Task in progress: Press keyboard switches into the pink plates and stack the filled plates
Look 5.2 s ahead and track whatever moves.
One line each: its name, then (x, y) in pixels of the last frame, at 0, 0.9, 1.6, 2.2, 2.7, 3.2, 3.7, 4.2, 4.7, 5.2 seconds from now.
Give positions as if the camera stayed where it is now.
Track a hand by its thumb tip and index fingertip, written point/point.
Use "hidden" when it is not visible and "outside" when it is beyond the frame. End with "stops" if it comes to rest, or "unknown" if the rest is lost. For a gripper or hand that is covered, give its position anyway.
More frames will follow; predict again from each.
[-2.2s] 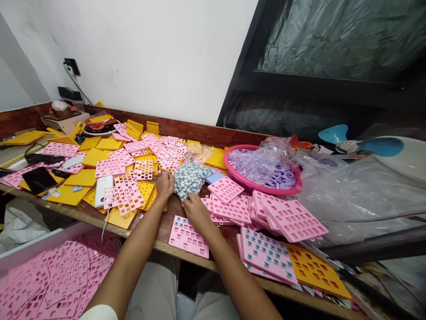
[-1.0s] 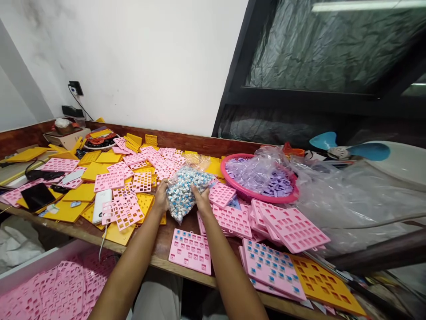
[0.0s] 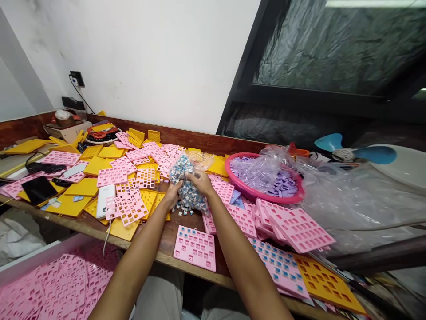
left hand: (183, 180)/(182, 174) (173, 175)/(177, 174) (177, 208)/(176, 207) (178, 215)/(179, 212) (176, 214)/(180, 211) (180, 249)/(185, 243) (178, 242)/(184, 240) (177, 243)/(182, 240) (173, 239)/(177, 236) (170, 231)/(171, 222)
right hand: (187, 173)/(187, 176) (191, 184)/(190, 180) (196, 218)/(194, 213) (193, 217)/(193, 216) (204, 238)/(197, 235) (200, 236)/(193, 230) (193, 248)/(190, 232) (191, 223)/(190, 221) (182, 218)/(185, 216) (183, 216)/(181, 214)

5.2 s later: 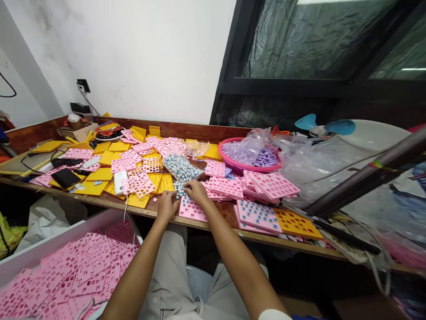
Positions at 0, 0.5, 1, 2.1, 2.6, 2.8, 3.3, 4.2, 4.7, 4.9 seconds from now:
left hand: (177, 200)/(177, 194) (179, 198)/(182, 197) (191, 203)/(198, 201) (192, 213)/(198, 208) (176, 194)/(176, 193) (177, 194)/(176, 195) (183, 199)/(188, 197) (191, 206)/(191, 206) (193, 212)/(194, 208) (188, 206)/(190, 203)
right hand: (186, 188)/(185, 187) (204, 201)/(200, 202) (203, 201)/(199, 199) (200, 195)/(199, 196) (205, 197)/(203, 196) (208, 202)/(206, 199) (209, 202)/(206, 201) stops

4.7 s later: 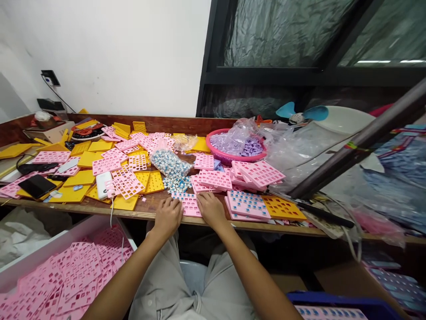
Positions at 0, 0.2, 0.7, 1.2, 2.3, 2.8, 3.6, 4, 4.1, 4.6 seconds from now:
left hand: (184, 208)/(184, 203) (178, 202)/(180, 199) (169, 191)/(170, 193) (164, 197)/(168, 193) (176, 208)/(181, 206) (173, 205)/(176, 200) (171, 210)/(176, 207) (171, 209)/(177, 208) (170, 210)/(176, 210) (171, 211)/(175, 211)
right hand: (197, 199)/(196, 197) (197, 197)/(196, 197) (180, 186)/(180, 187) (181, 188)/(177, 188) (189, 198)/(182, 192) (187, 194)/(180, 192) (187, 195)/(183, 195) (179, 189)/(176, 188) (179, 190)/(175, 189) (185, 196)/(184, 192)

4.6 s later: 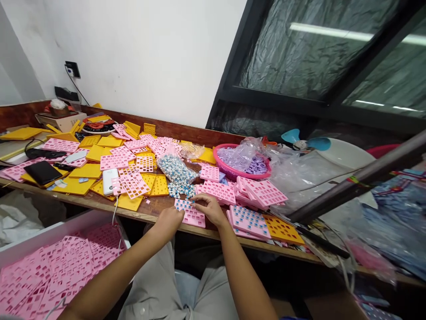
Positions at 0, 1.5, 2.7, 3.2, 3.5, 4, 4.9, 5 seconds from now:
left hand: (176, 218)/(180, 218) (177, 197)/(178, 199) (191, 211)/(188, 211) (190, 211)/(190, 212) (190, 210)/(190, 210) (191, 210)/(190, 211) (183, 194)/(178, 196) (183, 194)/(177, 194)
right hand: (193, 205)/(191, 201) (197, 208)/(194, 210) (197, 197)/(195, 201) (201, 209)/(197, 208) (203, 208)/(200, 209) (202, 212)/(199, 212) (204, 207)/(203, 206) (204, 210)/(204, 209)

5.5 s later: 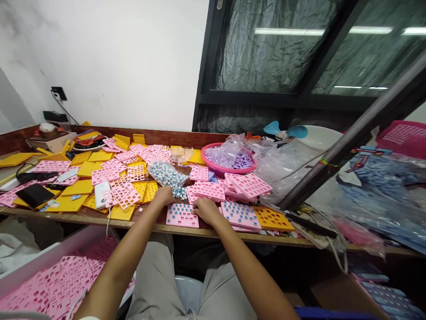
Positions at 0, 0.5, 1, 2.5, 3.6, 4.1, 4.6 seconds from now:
left hand: (174, 202)/(171, 198) (184, 213)/(187, 214) (185, 213)/(186, 214) (172, 198)/(170, 199) (180, 220)/(180, 217) (182, 222)/(183, 221) (181, 220)/(181, 222)
right hand: (194, 212)/(195, 211) (195, 210)/(196, 210) (191, 218)/(191, 212) (195, 214)/(192, 212) (176, 197)/(176, 195) (187, 204)/(183, 203) (174, 199)/(174, 199)

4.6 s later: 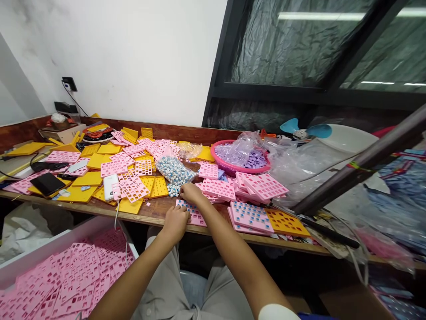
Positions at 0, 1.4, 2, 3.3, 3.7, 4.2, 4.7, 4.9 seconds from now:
left hand: (189, 218)/(189, 220) (185, 194)/(188, 193) (195, 215)/(191, 212) (190, 213)/(191, 215) (197, 228)/(197, 224) (189, 229)/(193, 218) (179, 212)/(182, 207) (174, 199)/(177, 196)
right hand: (182, 195)/(182, 196) (201, 212)/(197, 208) (200, 213)/(195, 212) (186, 194)/(185, 195) (204, 213)/(199, 212) (207, 215)/(204, 210) stops

